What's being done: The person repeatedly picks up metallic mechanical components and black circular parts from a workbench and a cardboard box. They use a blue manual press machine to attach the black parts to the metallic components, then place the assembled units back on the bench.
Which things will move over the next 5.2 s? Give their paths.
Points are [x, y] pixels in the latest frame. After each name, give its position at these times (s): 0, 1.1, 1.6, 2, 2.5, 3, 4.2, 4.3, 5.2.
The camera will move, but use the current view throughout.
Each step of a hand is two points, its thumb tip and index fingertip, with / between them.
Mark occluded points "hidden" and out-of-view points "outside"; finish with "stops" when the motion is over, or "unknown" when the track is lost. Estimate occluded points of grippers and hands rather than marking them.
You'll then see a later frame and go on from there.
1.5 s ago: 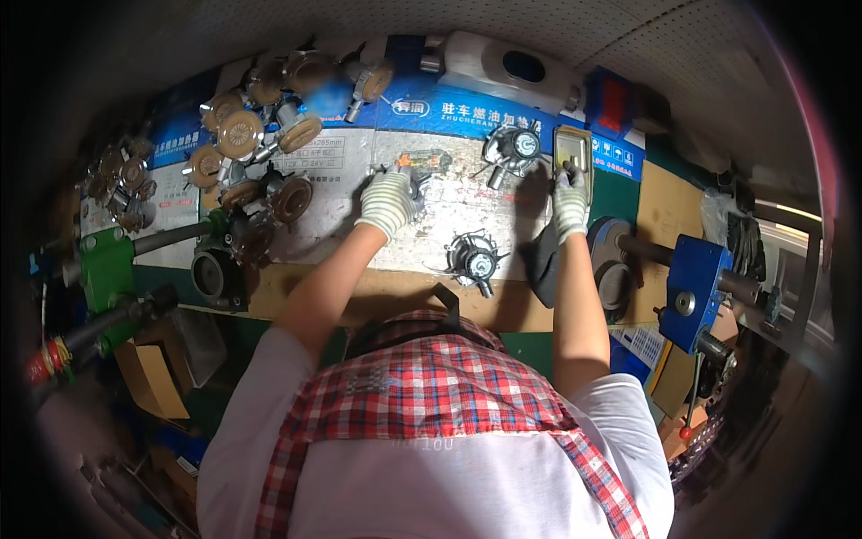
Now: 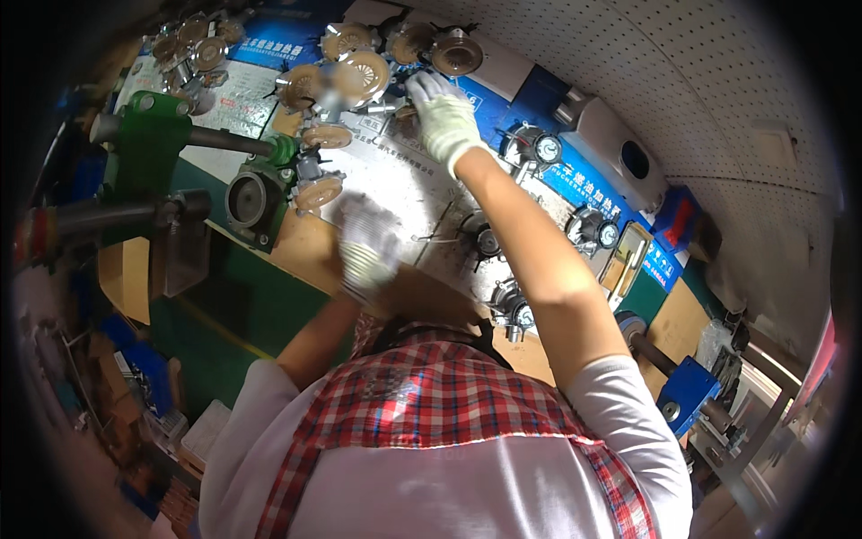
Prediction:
metal blower motor with tan impeller: [515, 310] [515, 310] [515, 310] [515, 310] [515, 310] [515, 310] [520, 297] [516, 294] [516, 330]
metal blower motor with tan impeller: [360, 78] [366, 114] [410, 182] [416, 203] stops
metal blower motor with tan impeller: [325, 139] [314, 137] [346, 195] [353, 204] stops
metal blower motor with tan impeller: [302, 86] [302, 86] [302, 86] [298, 87] [335, 115] [367, 126] stops
metal blower motor with tan impeller: [455, 55] [455, 55] [455, 55] [445, 42] [494, 103] [482, 111] stops
metal blower motor with tan impeller: [347, 43] [347, 43] [347, 43] [347, 43] [347, 43] [346, 47] [416, 36] stops
metal blower motor with tan impeller: [411, 43] [411, 43] [411, 43] [411, 43] [411, 43] [392, 37] [499, 67] stops
thin pale brush: [621, 276] [621, 276] [621, 276] [621, 276] [621, 276] [621, 276] [621, 276] [623, 278] [622, 241]
left hand: [396, 238]/[395, 211] [323, 149]/[308, 120] [362, 242]/[365, 215] [295, 96]/[269, 67] [389, 146]/[378, 113] [341, 49]/[312, 38] [518, 324]/[537, 282] [518, 316]/[535, 293] [523, 344]/[528, 313]
right hand: [422, 107]/[411, 80] [372, 100]/[378, 68] [440, 221]/[438, 208] [426, 51]/[424, 21] [508, 147]/[500, 129] [393, 43]/[382, 33] [600, 319]/[606, 311] [608, 300]/[613, 294] [619, 247]/[626, 241]

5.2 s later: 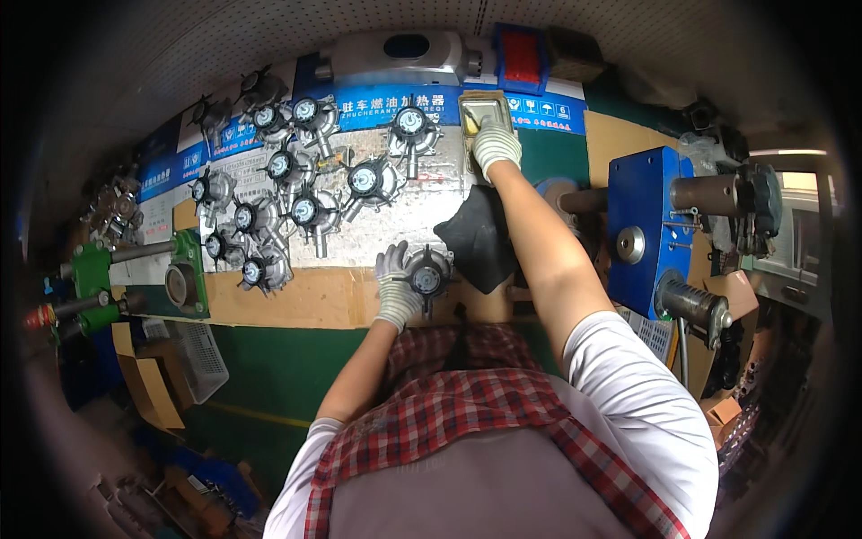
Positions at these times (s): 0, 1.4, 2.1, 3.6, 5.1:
metal blower motor with tan impeller: [426, 278] [388, 272] [359, 264] hidden [318, 352]
thin pale brush: [473, 123] [482, 153] hidden hidden [491, 165]
left hand: [438, 287]/[419, 253] [395, 277]/[392, 260] [355, 256]/[376, 249] [506, 375]/[498, 370] [326, 352]/[314, 338]
right hand: [478, 131]/[489, 121] [491, 169]/[494, 174] [492, 174]/[506, 175] [710, 355]/[707, 364] [439, 294]/[440, 253]

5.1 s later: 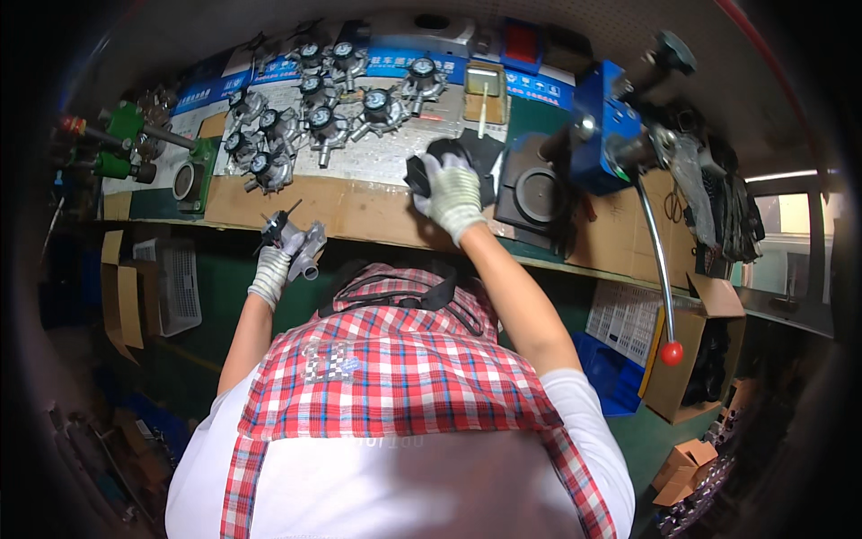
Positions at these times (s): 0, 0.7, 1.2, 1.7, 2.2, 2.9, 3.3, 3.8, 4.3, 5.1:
metal blower motor with tan impeller: [295, 243] [293, 234] [330, 228] [306, 285] [305, 246] [428, 248] [502, 251] [524, 224] [536, 218] [534, 213]
black plastic fan wheel: [424, 175] [385, 167] [380, 190] [347, 202] [357, 180] [465, 195] [534, 219] [552, 198] [549, 187] [548, 184]
black plastic fan wheel: [446, 155] [387, 141] stops
left hand: [302, 235]/[295, 227] [296, 223]/[289, 215] [343, 228]/[331, 227] [315, 281]/[298, 270] [318, 245]/[302, 232] [455, 209]/[451, 166] [505, 260]/[489, 241] [542, 217]/[549, 192] [550, 205]/[552, 177] [537, 206]/[538, 143]
right hand: [420, 199]/[428, 159] [398, 156]/[394, 130] [400, 155]/[406, 151] [356, 194]/[373, 186] [355, 180]/[356, 164] [491, 170]/[484, 169] [562, 195]/[543, 202] [572, 198]/[574, 180] [558, 180]/[567, 163] [555, 185]/[576, 166]

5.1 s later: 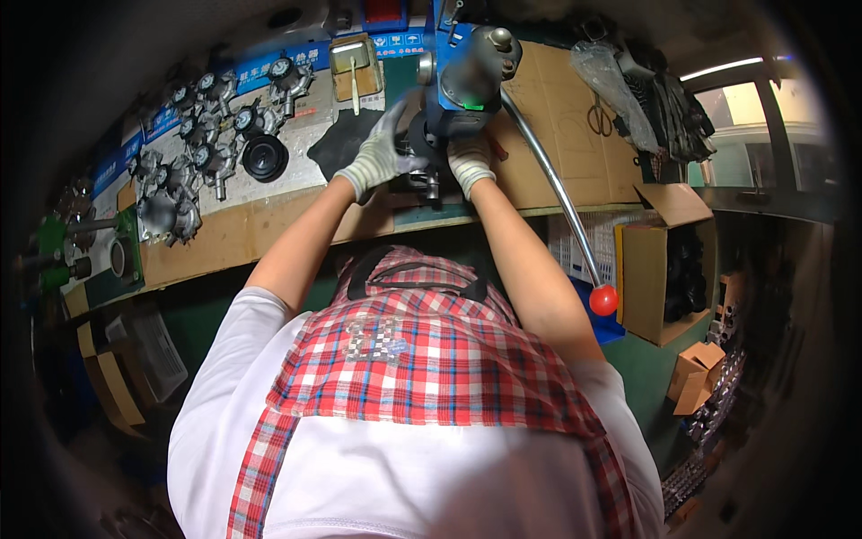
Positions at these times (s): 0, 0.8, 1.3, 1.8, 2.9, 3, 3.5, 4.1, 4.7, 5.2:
metal blower motor with tan impeller: [428, 171] [424, 172] [424, 172] [423, 168] [353, 192] [327, 150] [277, 148] [261, 152] stops
black plastic fan wheel: [428, 137] hidden hidden hidden [361, 168] [338, 170] [267, 212] [270, 201] [259, 197] [262, 198]
press lever with red knob: [556, 189] [514, 176] [506, 172] [485, 161] [550, 186] stops
left hand: [422, 165]/[402, 100] [440, 147]/[431, 104] [438, 154]/[424, 108] [419, 160]/[399, 112] [359, 166]/[343, 150] [340, 184]/[321, 150] [257, 174]/[281, 155] [264, 167]/[297, 154] [268, 167]/[289, 134] [271, 168]/[291, 138]
right hand: [445, 133]/[461, 106] [519, 228]/[528, 227] [506, 209]/[508, 218] [482, 183]/[490, 186] [398, 180]/[405, 185] [342, 173]/[369, 154] [288, 225]/[286, 185] [291, 220]/[264, 201] [385, 171]/[424, 149] [340, 181]/[372, 152]

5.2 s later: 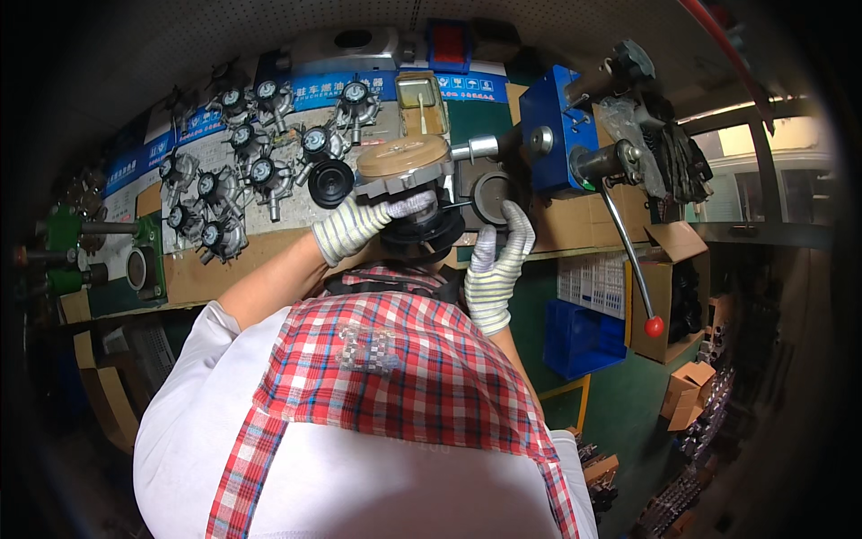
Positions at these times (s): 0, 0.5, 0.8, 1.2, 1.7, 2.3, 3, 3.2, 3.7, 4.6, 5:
metal blower motor with tan impeller: [408, 179] [440, 157] [444, 160] [434, 166] [401, 195] [372, 242] [375, 233] stops
black plastic fan wheel: [422, 232] [445, 215] [436, 219] [435, 215] [418, 237] hidden hidden hidden hidden hidden hidden
black cloth sheet: [412, 177] [412, 177] [412, 177] [412, 177] [414, 181] [416, 186] [430, 187] [428, 152] [359, 235] [372, 226] [387, 216]
left hand: [425, 203]/[425, 174] [442, 212]/[418, 179] [425, 206]/[410, 172] [337, 215]/[329, 170] [328, 182]/[329, 171] [361, 225]/[356, 208] [361, 219]/[353, 208] [339, 193]/[331, 172] [312, 208]/[305, 211] [348, 203]/[348, 215] [393, 181]/[388, 169]
right hand: [478, 227]/[502, 205] [478, 179]/[449, 173] [470, 180]/[432, 172] [473, 183]/[453, 185] [443, 200]/[428, 204] [431, 203]/[460, 193] [451, 195]/[466, 182] [440, 180]/[447, 152] [383, 177]/[399, 182] [395, 199]/[395, 216] [374, 224]/[401, 178]

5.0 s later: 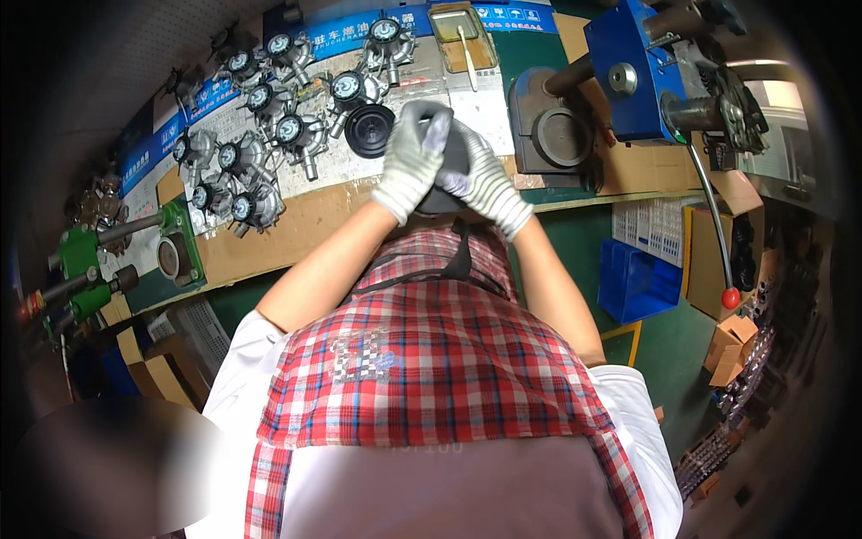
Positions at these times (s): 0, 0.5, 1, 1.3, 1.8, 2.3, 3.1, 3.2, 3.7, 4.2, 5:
metal blower motor with tan impeller: [427, 182] [427, 182] [444, 152] [442, 137] [413, 142] [396, 143] [554, 180] [549, 181] [554, 177] [627, 194] hidden
black plastic fan wheel: hidden hidden [459, 195] [469, 200] [426, 209] [414, 209] [495, 221] [503, 222] [538, 229] [641, 198] hidden
black plastic fan wheel: [370, 131] [370, 131] [370, 131] [370, 131] [370, 131] [370, 131] [370, 131] [370, 131] [370, 131] [370, 131] [448, 158]
black cloth sheet: [446, 164] [487, 151] stops
left hand: [451, 124]/[441, 110] [385, 212]/[378, 175] [466, 177]/[459, 149] [469, 162]/[476, 148] [422, 178]/[444, 140] [403, 187]/[452, 129] [551, 202]/[554, 198] [558, 200]/[557, 190] [555, 198]/[560, 176] [421, 147]/[408, 144] [435, 157]/[434, 146]
right hand: [431, 174]/[457, 119] [495, 153]/[540, 134] [529, 202]/[550, 181] [497, 223]/[532, 176] [439, 229]/[495, 147] [521, 202]/[542, 168] [533, 237]/[528, 213] [525, 242]/[518, 216] [541, 249]/[528, 228] [658, 196]/[657, 195] [521, 179]/[530, 163]

